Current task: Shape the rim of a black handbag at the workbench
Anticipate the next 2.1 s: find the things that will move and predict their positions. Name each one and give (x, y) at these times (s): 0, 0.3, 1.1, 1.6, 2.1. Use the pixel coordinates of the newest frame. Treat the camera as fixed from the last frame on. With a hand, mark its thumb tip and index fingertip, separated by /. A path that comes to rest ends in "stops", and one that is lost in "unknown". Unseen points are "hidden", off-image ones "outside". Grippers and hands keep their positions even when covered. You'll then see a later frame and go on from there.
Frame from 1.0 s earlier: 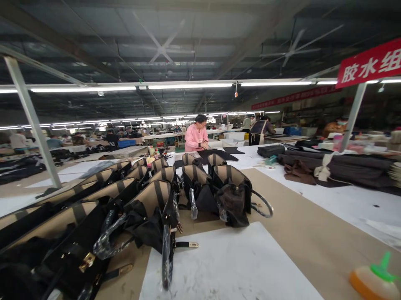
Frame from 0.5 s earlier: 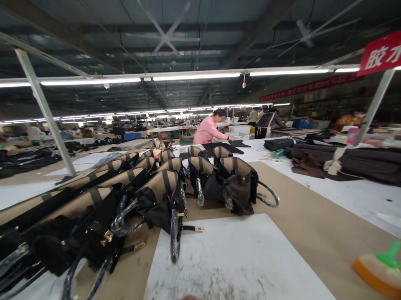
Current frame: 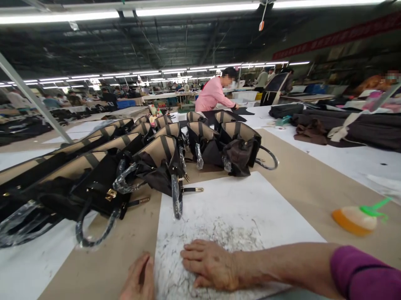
left hand: (152, 262)/(149, 256) (160, 259)/(156, 253) (167, 256)/(162, 252) (173, 260)/(162, 240) (177, 262)/(167, 242)
right hand: (196, 292)/(184, 270) (198, 281)/(187, 271) (215, 242)/(207, 242) (206, 275)/(199, 272) (212, 297)/(194, 278)

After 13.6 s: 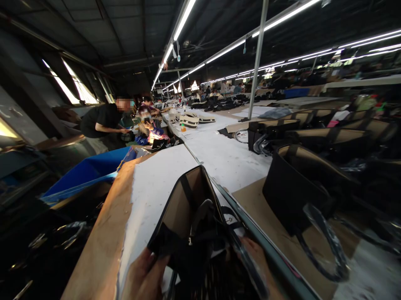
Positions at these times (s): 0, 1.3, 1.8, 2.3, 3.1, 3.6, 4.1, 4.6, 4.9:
black handbag with tan inner panel: (194, 233) (192, 224) (194, 232) (192, 237) (207, 235) (219, 249) (219, 246) (213, 245) (213, 244)
left hand: (170, 249)/(166, 246) (164, 260)/(165, 260) unknown
right hand: (239, 235)/(238, 245) (191, 216)/(187, 209) (186, 239)/(178, 225) (225, 261)/(230, 231) (243, 209)/(234, 191) (240, 209)/(232, 196) (236, 208)/(231, 201) (230, 206)/(224, 198) (231, 203)/(227, 199)

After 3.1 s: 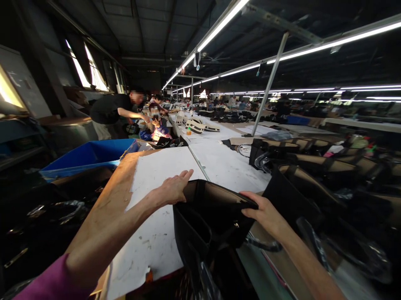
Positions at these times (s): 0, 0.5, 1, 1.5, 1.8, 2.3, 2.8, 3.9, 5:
black handbag with tan inner panel: (212, 229) (225, 240) (224, 238) (219, 236) (220, 235) (217, 233) (225, 245) (223, 233) (221, 234)
left hand: (183, 201)/(193, 171) (216, 188)/(217, 187) (206, 201)/(208, 204) (204, 203)/(207, 208) (203, 214)/(203, 219) (203, 240)/(205, 244) (221, 228)/(223, 203) (211, 189)/(210, 191) (209, 187)/(210, 189)
right hand: (247, 211)/(240, 195) (244, 210)/(237, 199) (242, 208)/(237, 203) (237, 206)/(231, 199) (238, 204)/(234, 201) (232, 209)/(225, 203) (238, 208)/(233, 203) (236, 197)/(235, 197) (229, 190)/(228, 194)

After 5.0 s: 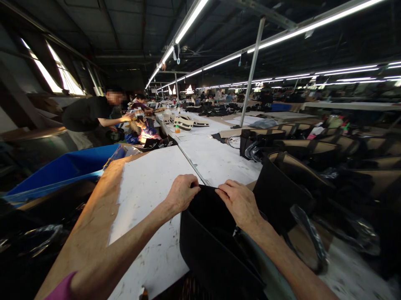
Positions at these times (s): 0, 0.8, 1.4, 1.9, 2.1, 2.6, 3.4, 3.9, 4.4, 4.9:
black handbag with tan inner panel: (214, 240) (205, 235) (209, 238) (210, 238) (210, 239) (211, 238) (208, 235) (209, 236) (209, 241) (210, 242)
left hand: (197, 188)/(198, 191) (182, 194)/(192, 187) (187, 191)/(190, 193) (187, 187)/(190, 190) (186, 187)/(191, 190) (187, 187)/(190, 190) (186, 187)/(187, 188) (187, 184)/(190, 188) stops
right hand: (219, 189)/(219, 194) (217, 190)/(218, 194) (218, 191)/(218, 195) (217, 192)/(218, 197) (216, 192)/(218, 198) (206, 187)/(209, 194) (197, 185)/(197, 188) (193, 182)/(192, 186) (227, 193)/(232, 202) (243, 200)/(242, 211)

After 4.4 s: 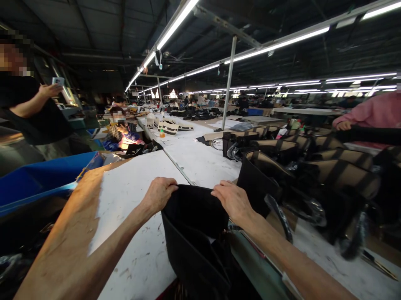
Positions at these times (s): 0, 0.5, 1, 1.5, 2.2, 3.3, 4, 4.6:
black handbag with tan inner panel: (197, 238) (199, 238) (188, 243) (174, 239) (173, 242) (165, 226) (164, 226) (168, 224)
left hand: (175, 187)/(177, 191) (176, 187)/(178, 190) (176, 190)/(183, 190) (179, 181)/(184, 173) (130, 256)/(141, 241) (138, 223)/(143, 217) (137, 224)/(142, 216) (142, 217)/(147, 214)
right hand: (212, 191)/(217, 198) (225, 195)/(225, 205) (185, 203)/(181, 185) (189, 188)/(186, 181) (198, 188)/(197, 190) (184, 195)/(176, 186) (156, 212)/(156, 218) (162, 204)/(162, 213)

